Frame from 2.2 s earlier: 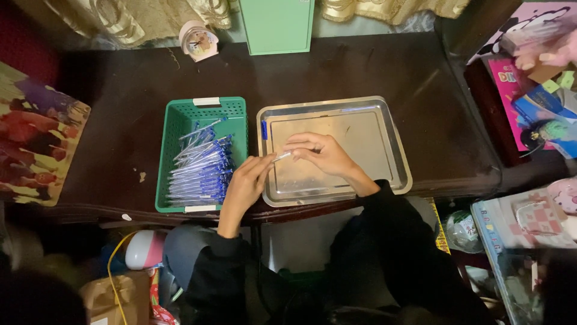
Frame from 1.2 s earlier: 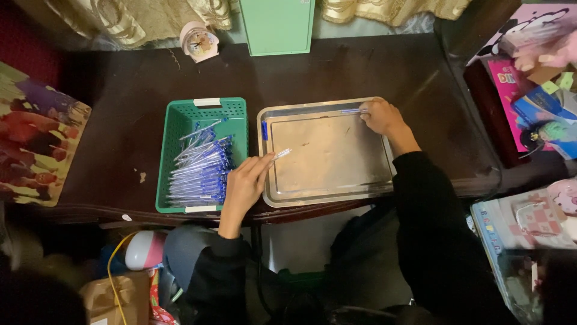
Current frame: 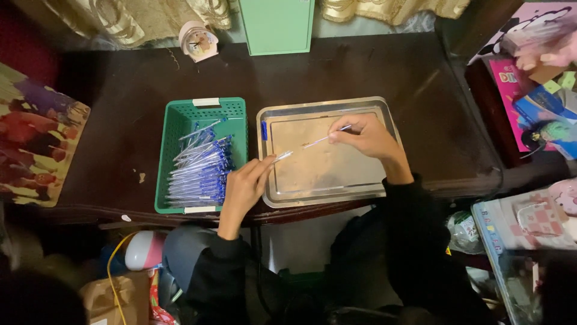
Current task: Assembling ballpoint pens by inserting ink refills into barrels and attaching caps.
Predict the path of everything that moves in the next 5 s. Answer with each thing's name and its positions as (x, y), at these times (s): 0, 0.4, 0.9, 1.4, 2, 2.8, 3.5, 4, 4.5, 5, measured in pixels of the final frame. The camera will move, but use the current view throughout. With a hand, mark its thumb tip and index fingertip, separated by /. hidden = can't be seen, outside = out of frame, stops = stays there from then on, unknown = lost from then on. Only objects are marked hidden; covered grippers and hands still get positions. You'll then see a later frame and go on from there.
clear pen barrel: (279, 158) (278, 159) (279, 158) (276, 161) (271, 157) (263, 153) (264, 153) (267, 155) (275, 158) (279, 161)
blue ink refill: (327, 137) (318, 138) (308, 145) (294, 151) (271, 157) hidden hidden hidden hidden hidden
blue pen cap: (265, 130) (265, 130) (265, 130) (265, 130) (265, 130) (265, 130) (266, 126) (282, 117) (308, 140) (308, 147)
left hand: (270, 165)/(277, 159) (270, 164)/(277, 156) (272, 166)/(278, 157) (273, 168)/(271, 162) (269, 166)/(267, 163) (263, 161)/(264, 157) (262, 161)/(262, 157) (264, 162)/(265, 158) (270, 166)/(272, 162) (272, 168)/(275, 164)
right hand: (333, 138)/(330, 133) (324, 140)/(320, 135) (314, 147)/(311, 141) (301, 155)/(297, 138) (297, 151)/(295, 138) (268, 142)/(268, 126) (270, 138)/(268, 119) (280, 126)/(278, 111) (308, 141)/(307, 136) (306, 148)/(305, 143)

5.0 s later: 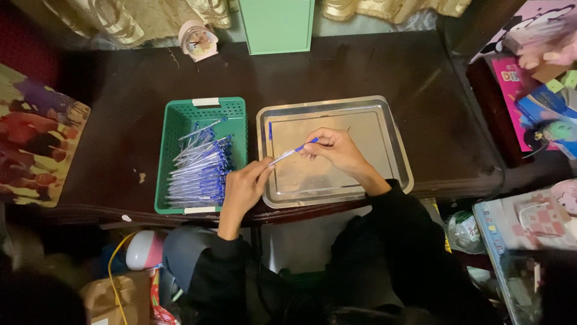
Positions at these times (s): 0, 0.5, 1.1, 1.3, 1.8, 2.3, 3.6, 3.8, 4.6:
clear pen barrel: (279, 159) (282, 159) (279, 165) (280, 165) (278, 165) (206, 157) hidden hidden hidden
blue pen cap: (307, 144) (305, 147) (293, 160) (292, 161) (287, 163) (223, 155) hidden hidden hidden
left hand: (272, 167)/(275, 162) (273, 168)/(276, 161) (275, 169)/(276, 164) (276, 169)/(276, 166) (279, 167)/(278, 160) (206, 161)/(209, 158) (182, 185)/(191, 171) (182, 184)/(191, 169) (181, 174)/(189, 168)
right hand: (306, 146)/(306, 141) (301, 151)/(298, 146) (301, 161)/(292, 150) (300, 163)/(288, 150) (294, 165)/(283, 152) (343, 121)/(342, 103) (378, 116)/(377, 104) stops

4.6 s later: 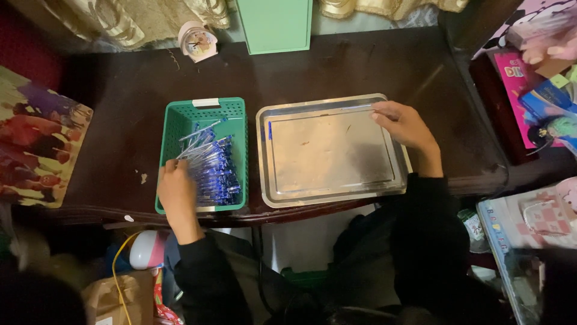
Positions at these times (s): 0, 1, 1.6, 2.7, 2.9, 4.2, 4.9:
clear pen barrel: (373, 182) hidden hidden (282, 160) (281, 159) (284, 163) (286, 163)
left hand: (181, 174)/(189, 168) (387, 189)/(385, 187) (388, 191)/(385, 188) (283, 164)/(289, 157) (281, 162)/(287, 154) (283, 165)/(286, 161) (284, 165)/(288, 161)
right hand: (375, 119)/(373, 107) (373, 118)/(370, 107) (372, 118)/(369, 107) (325, 189)/(325, 184) (323, 192)/(322, 187) (310, 161)/(304, 157) (303, 160)/(297, 154)

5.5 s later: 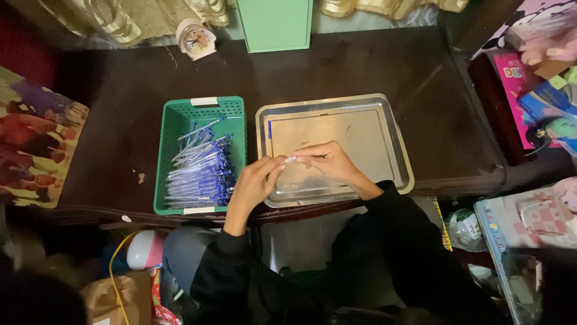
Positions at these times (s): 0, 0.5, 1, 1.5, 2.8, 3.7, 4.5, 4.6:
blue ink refill: (354, 107) (354, 107) (354, 107) (354, 107) (345, 124) (325, 145) (286, 159) (286, 159)
right hand: (300, 160)/(294, 153) (299, 162)/(293, 157) (328, 134)/(323, 126) (365, 117)/(368, 114) (347, 128)/(343, 123) (330, 148)/(327, 143) (315, 155)/(309, 136) (312, 146)/(306, 132)

